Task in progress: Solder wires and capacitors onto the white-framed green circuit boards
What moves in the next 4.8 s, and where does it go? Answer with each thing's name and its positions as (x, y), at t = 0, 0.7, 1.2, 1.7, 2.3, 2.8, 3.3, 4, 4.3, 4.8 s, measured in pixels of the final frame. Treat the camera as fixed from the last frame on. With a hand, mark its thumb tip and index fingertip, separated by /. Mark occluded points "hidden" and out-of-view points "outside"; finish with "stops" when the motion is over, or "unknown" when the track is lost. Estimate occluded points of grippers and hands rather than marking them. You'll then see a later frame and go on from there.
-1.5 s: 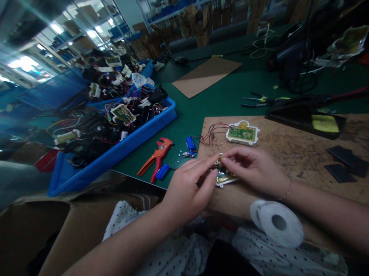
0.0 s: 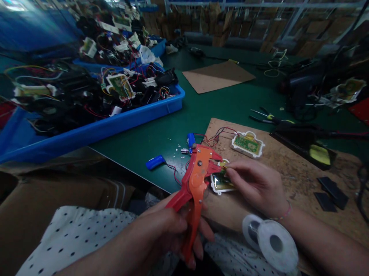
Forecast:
orange and red wire stripper: (196, 182) (198, 184) (201, 184) (196, 174) (157, 147) (140, 135) (134, 136) stops
small white cylindrical component with wires: (184, 151) (184, 151) (184, 151) (184, 151) (184, 151) (184, 151) (184, 151) (185, 160) (186, 163) (187, 169)
white-framed green circuit board: (223, 180) (221, 181) (221, 182) (224, 180) (228, 180) (236, 176) (236, 183) hidden hidden hidden
left hand: (191, 224)/(210, 221) (193, 214)/(205, 214) (198, 218)/(204, 221) (199, 216)/(207, 209) unknown
right hand: (230, 174)/(227, 171) (228, 177)/(225, 172) (228, 176)/(225, 173) (228, 167)/(229, 171) (250, 160)/(256, 133) (234, 187)/(232, 149) (267, 161)/(278, 122) (189, 175)/(186, 167) (192, 176)/(186, 174) (201, 177)/(190, 180)

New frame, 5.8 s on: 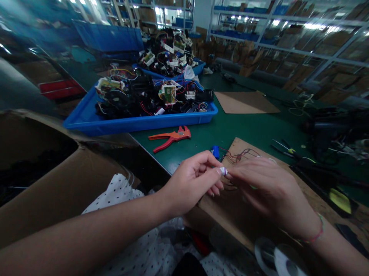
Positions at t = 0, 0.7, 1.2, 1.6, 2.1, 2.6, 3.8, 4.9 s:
left hand: (223, 169)/(224, 173) (223, 173)/(224, 171) (229, 174)/(226, 171) (231, 169)/(226, 170) (227, 171)/(229, 170) (230, 176)/(227, 171) (231, 177)/(229, 171) (232, 174)/(228, 173)
right hand: (239, 180)/(227, 178) (240, 180)/(225, 173) (240, 179)/(228, 172) (240, 179)/(229, 173) (242, 179)/(229, 169) (242, 180)/(228, 170) (245, 180)/(231, 170) (242, 178)/(232, 171)

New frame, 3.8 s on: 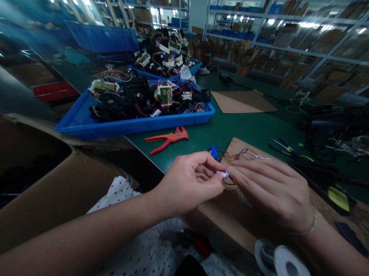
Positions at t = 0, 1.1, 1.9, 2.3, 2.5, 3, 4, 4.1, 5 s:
left hand: (228, 179)/(226, 173) (229, 176)/(225, 175) (227, 178)/(227, 173) (227, 181)/(228, 172) (220, 179)/(229, 169) (211, 180)/(218, 175) unknown
right hand: (243, 182)/(228, 172) (240, 180)/(229, 173) (239, 179)/(228, 175) (239, 179)/(228, 173) (241, 177)/(230, 173) (237, 180)/(225, 175) (236, 181)/(226, 175) (236, 181)/(226, 176) (240, 177)/(226, 174)

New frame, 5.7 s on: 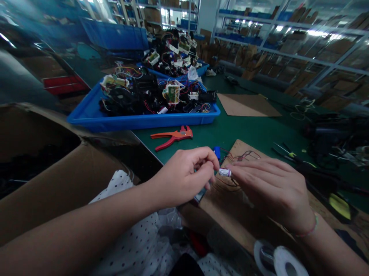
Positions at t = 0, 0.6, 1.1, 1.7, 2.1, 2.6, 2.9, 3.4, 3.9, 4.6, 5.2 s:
blue cylindrical battery with wires: (193, 161) (193, 161) (191, 165) (220, 179) (224, 183) (227, 185) stops
small white cylindrical component with wires: (225, 172) (226, 163) (212, 165) stops
left hand: (211, 165)/(218, 173) (190, 151)/(192, 148) (193, 170)/(190, 164) (223, 189)/(222, 172) (224, 184)/(227, 191) (228, 192)/(229, 197) (224, 201)/(228, 202) (223, 200)/(228, 203) (225, 191)/(228, 196) (219, 193)/(225, 196) (221, 188)/(231, 190)
right hand: (242, 179)/(229, 173) (238, 172)/(230, 169) (234, 173)/(226, 161) (230, 189)/(224, 171) (232, 192)/(221, 168) (235, 195)/(222, 172) (234, 196)/(223, 174) (234, 196)/(224, 173) (234, 196)/(226, 174) (235, 194)/(228, 175) (235, 194)/(228, 176)

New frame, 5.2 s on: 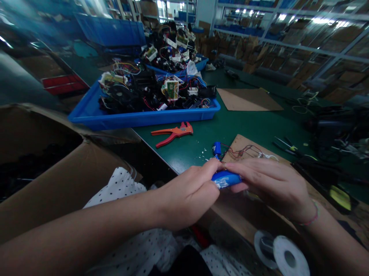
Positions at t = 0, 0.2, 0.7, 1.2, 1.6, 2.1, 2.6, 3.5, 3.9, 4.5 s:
blue cylindrical battery with wires: (227, 179) (227, 178) (227, 179) (227, 179) (226, 180) (225, 177) (224, 176) (223, 172) (222, 171) (224, 169)
left hand: (221, 180)/(231, 182) (225, 179)/(229, 182) (221, 183)/(226, 185) (220, 181)/(225, 187) (218, 190)/(224, 182) (215, 188)/(222, 176) (204, 185)/(215, 179) (204, 180)/(208, 176) (201, 170)/(197, 172) (210, 169)/(216, 152)
right hand: (235, 186)/(228, 169) (235, 186)/(228, 167) (234, 188)/(226, 168) (235, 188)/(227, 168) (233, 189)/(226, 170) (238, 184)/(229, 166) (235, 184)/(225, 167) (242, 181)/(228, 164) (239, 181)/(227, 164) (235, 179)/(229, 163)

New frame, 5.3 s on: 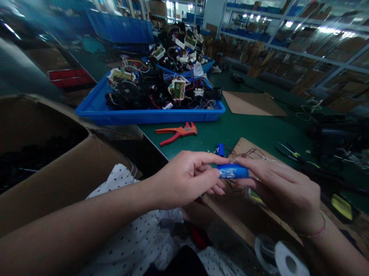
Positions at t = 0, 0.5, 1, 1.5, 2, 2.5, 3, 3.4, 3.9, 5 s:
blue cylindrical battery with wires: (233, 171) (235, 172) (234, 173) (233, 172) (233, 171) (237, 168) (240, 164) (231, 162) (213, 172) (219, 163)
white-framed green circuit board: (255, 196) (255, 196) (255, 196) (255, 196) (255, 196) (255, 196) (255, 196) (255, 196) hidden (268, 196)
left hand: (220, 173)/(232, 164) (224, 181)/(234, 167) (218, 178)/(233, 167) (220, 176)/(235, 167) (218, 174)/(229, 162) (220, 169)/(223, 170) (224, 162)/(220, 163) (206, 153)/(197, 157) (216, 168)/(211, 155) (220, 169)/(218, 160)
right hand: (242, 182)/(238, 165) (245, 181)/(241, 166) (243, 182)/(240, 166) (244, 182)/(239, 166) (242, 181)/(239, 164) (242, 180)/(242, 162) (246, 174)/(248, 156) (240, 166)/(232, 156) (221, 173)/(215, 166) (268, 209)/(274, 175)

